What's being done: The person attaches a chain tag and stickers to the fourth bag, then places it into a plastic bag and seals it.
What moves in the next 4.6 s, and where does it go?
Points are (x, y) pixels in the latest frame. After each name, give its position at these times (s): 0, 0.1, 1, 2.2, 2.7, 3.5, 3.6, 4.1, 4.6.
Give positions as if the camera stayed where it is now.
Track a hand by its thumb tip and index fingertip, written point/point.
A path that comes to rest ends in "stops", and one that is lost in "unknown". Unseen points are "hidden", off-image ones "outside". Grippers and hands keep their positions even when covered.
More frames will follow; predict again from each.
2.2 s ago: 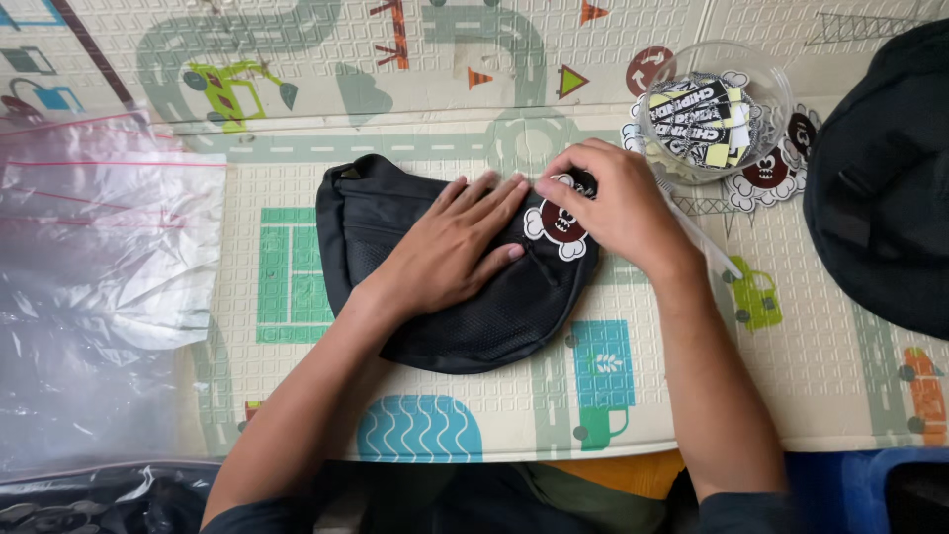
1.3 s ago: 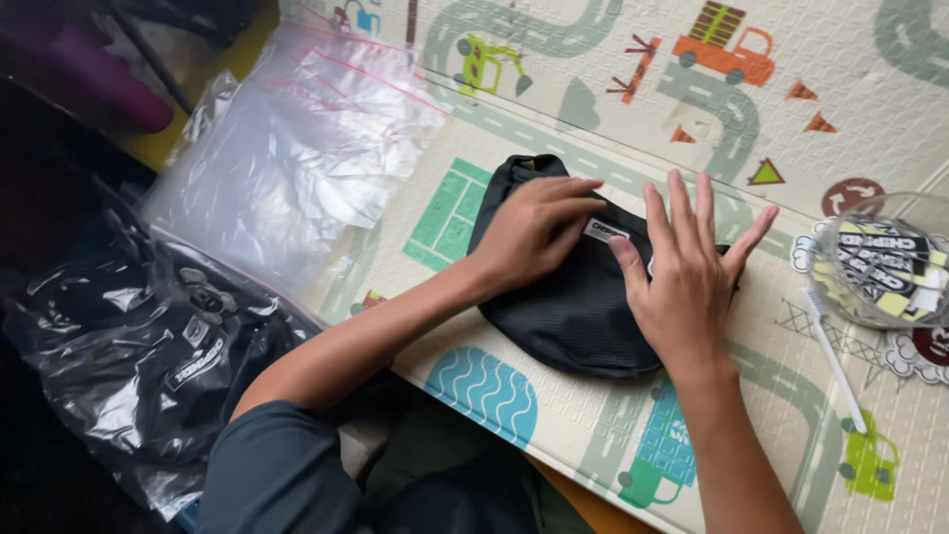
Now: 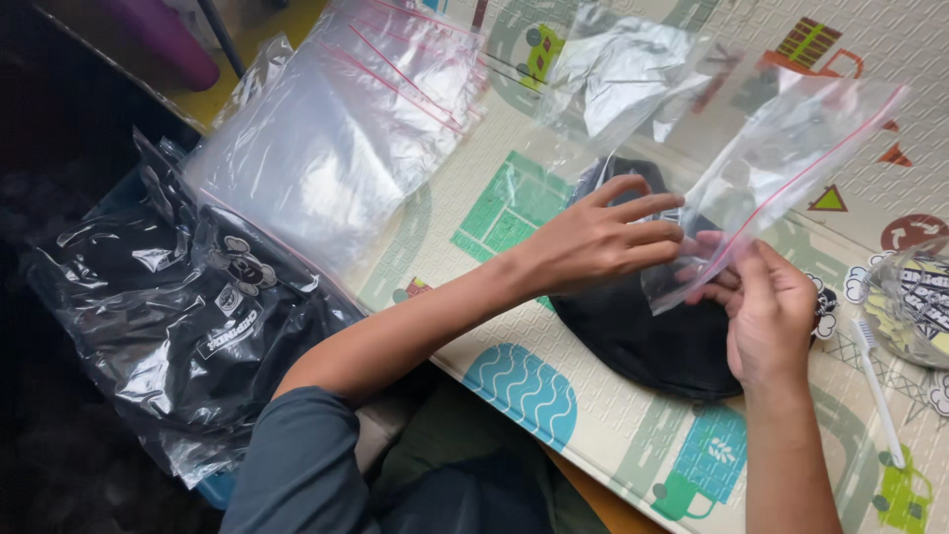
black waist bag with skull tag: (667, 297) (667, 297) (667, 297) (658, 294) (671, 317) (657, 292) (650, 293) (644, 279) (650, 285)
clear plastic zip bag with red seal: (682, 141) (674, 163) (577, 200) (579, 75) (627, 133) (591, 187) (586, 191) (611, 189) (601, 193)
left hand: (665, 251)/(666, 261) (664, 253)/(662, 257) (668, 250)/(651, 260) (580, 168)/(620, 121) (571, 235)/(675, 213) (558, 319)/(684, 294) (560, 323)/(683, 295) (557, 327)/(665, 296) (593, 313)/(696, 267)
right hand: (742, 249)/(711, 248) (727, 248)/(705, 243) (648, 280)/(654, 291) (662, 246)/(691, 232) (690, 255)/(703, 260) (699, 258)/(754, 207) (692, 260)/(739, 209) (700, 249)/(721, 248) (722, 319)/(742, 238)

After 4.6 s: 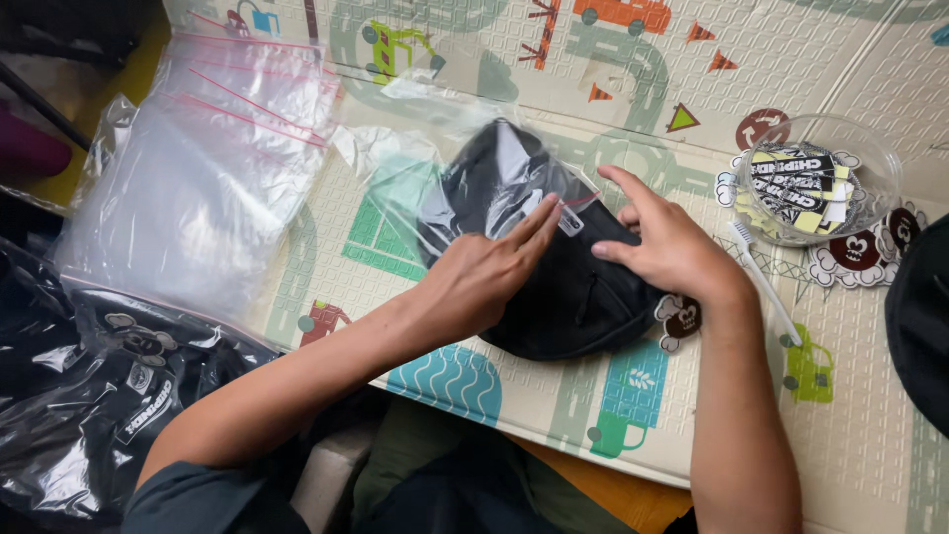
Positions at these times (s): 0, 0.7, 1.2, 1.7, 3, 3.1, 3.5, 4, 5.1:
black waist bag with skull tag: (541, 245) (514, 205) (474, 188) (480, 192) (471, 190) stops
clear plastic zip bag with red seal: (460, 171) (437, 176) (456, 180) (481, 189) (490, 198) stops
left hand: (483, 288)/(558, 217) (497, 246)/(538, 140) (541, 271)/(596, 167) (584, 289)/(637, 187) (604, 237)/(601, 161) (602, 238)/(603, 158) (604, 233)/(618, 171) (605, 236)/(619, 175) (598, 233)/(608, 179)
right hand: (606, 258)/(604, 177) (671, 167)/(641, 183) (564, 224)/(572, 218) (576, 205)/(571, 213) (827, 157)/(815, 165) (837, 177)/(836, 168) (815, 193)/(803, 179) (812, 203)/(818, 169) (826, 201)/(830, 186)

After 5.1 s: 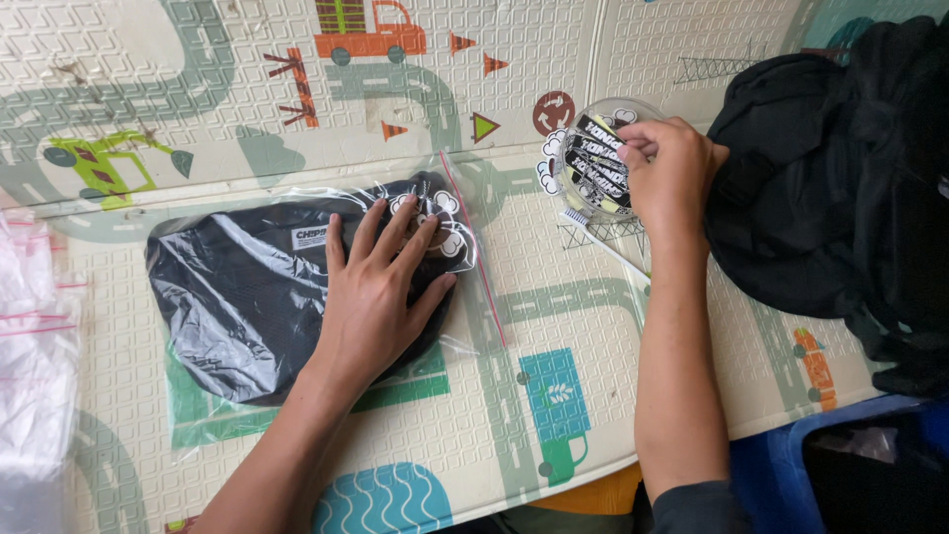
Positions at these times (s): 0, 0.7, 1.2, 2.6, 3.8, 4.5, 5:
black rectangular logo sticker: (602, 133) (600, 115) (465, 300) (472, 311) (445, 321) (410, 257) (411, 229)
white sticker with round emblem: hidden hidden hidden hidden (618, 118) (434, 248) (438, 223)
left hand: (451, 284)/(436, 228) (472, 299)/(467, 245) (452, 278)/(457, 286) (463, 280)/(465, 287) (426, 290)/(424, 311) (429, 259)/(416, 234) (424, 262)/(391, 204)
right hand: (620, 161)/(619, 149) (614, 148)/(614, 134) (536, 195)/(531, 187) (586, 165)/(591, 144) (641, 110)/(645, 113) (430, 243)/(423, 234) (453, 224)/(450, 213)

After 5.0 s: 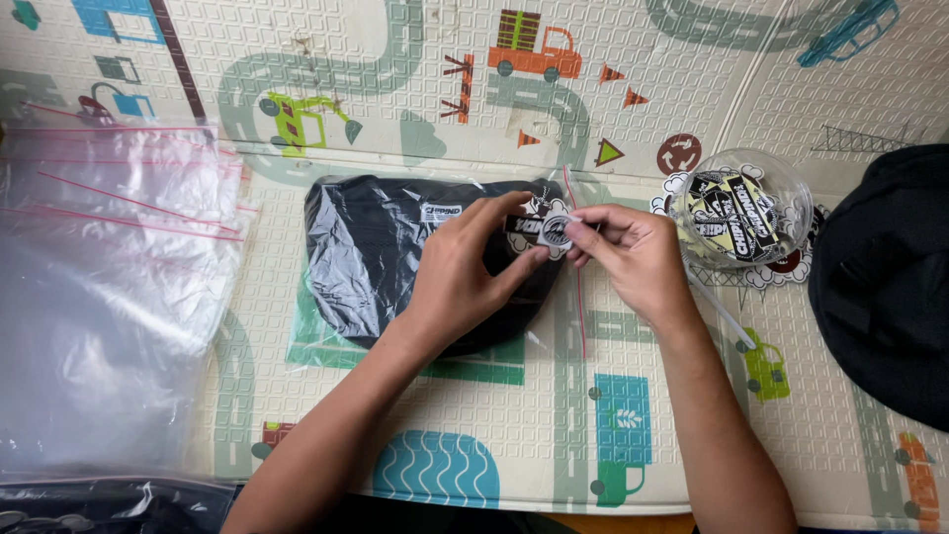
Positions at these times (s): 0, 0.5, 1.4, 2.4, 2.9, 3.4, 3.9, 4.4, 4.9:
black rectangular logo sticker: (537, 228) (609, 197) (524, 254) hidden hidden hidden hidden hidden hidden
white sticker with round emblem: (558, 230) (632, 210) (535, 256) hidden hidden hidden hidden hidden hidden
left hand: (546, 259)/(531, 201) (527, 256)/(538, 240) (528, 242)/(540, 227) (544, 313)/(554, 266) (562, 314)/(565, 273) (553, 316)/(564, 256) (542, 269)/(544, 268) (536, 254)/(540, 254) (543, 259)/(541, 259)
right hand: (573, 234)/(570, 223) (648, 217)/(644, 203) (556, 269)/(541, 254) (560, 241)/(562, 234) (568, 206)/(565, 210) (562, 233)/(558, 200) (571, 233)/(561, 204) (578, 207)/(571, 208) (592, 208)/(599, 209)

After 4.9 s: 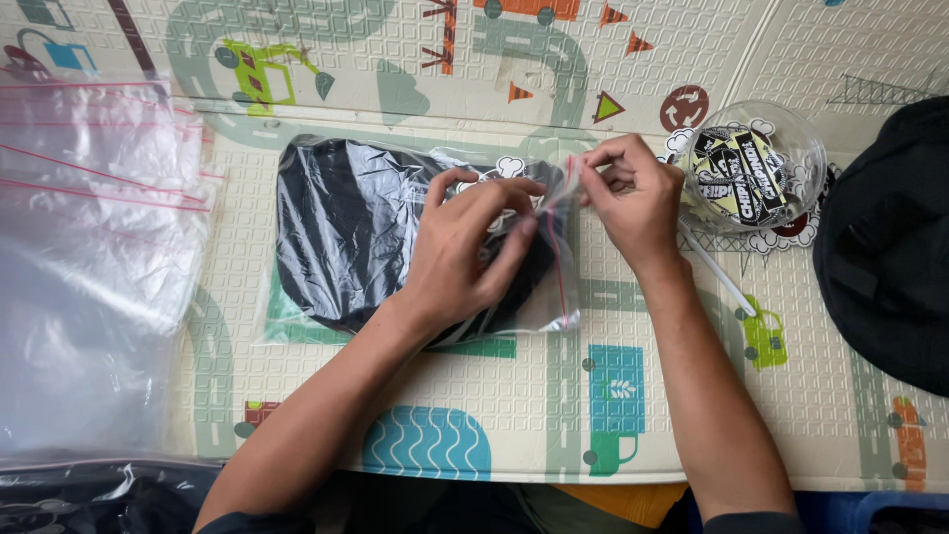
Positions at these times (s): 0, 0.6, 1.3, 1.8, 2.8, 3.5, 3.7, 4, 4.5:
left hand: (534, 228)/(532, 228) (565, 308)/(566, 256) (569, 302)/(560, 254) stops
right hand: (588, 169)/(596, 171) (575, 166)/(572, 165) (584, 165)/(579, 170) (574, 173)/(574, 173) (571, 170)/(578, 172) (571, 170)/(575, 170) (578, 167)/(576, 171) (578, 184)/(580, 190) (578, 186)/(582, 186)

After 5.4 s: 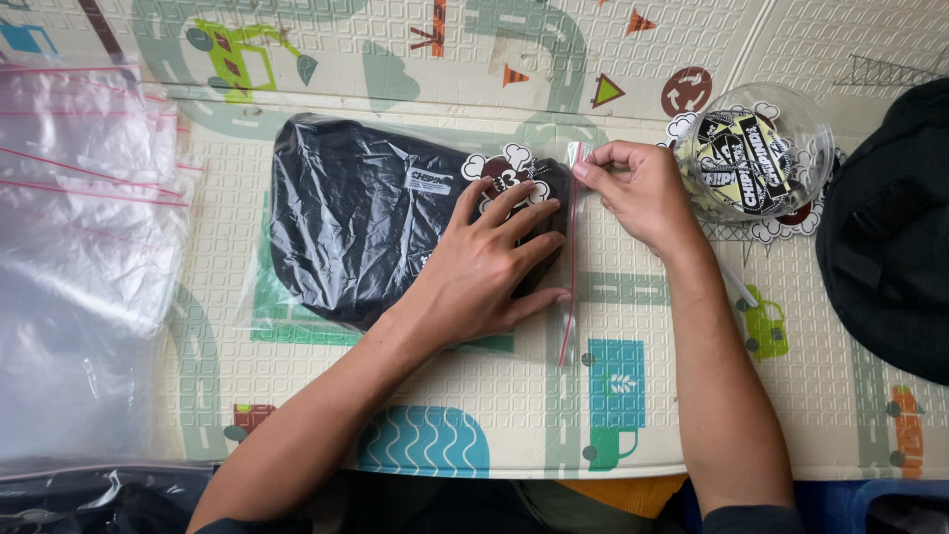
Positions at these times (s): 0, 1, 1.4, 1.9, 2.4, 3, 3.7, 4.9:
right hand: (581, 178)/(582, 181) (586, 172)/(590, 183) (583, 184)/(585, 189) (578, 181)/(586, 186) (580, 166)/(579, 174) (577, 156)/(577, 167) (581, 176)/(582, 189) (583, 181)/(583, 192)

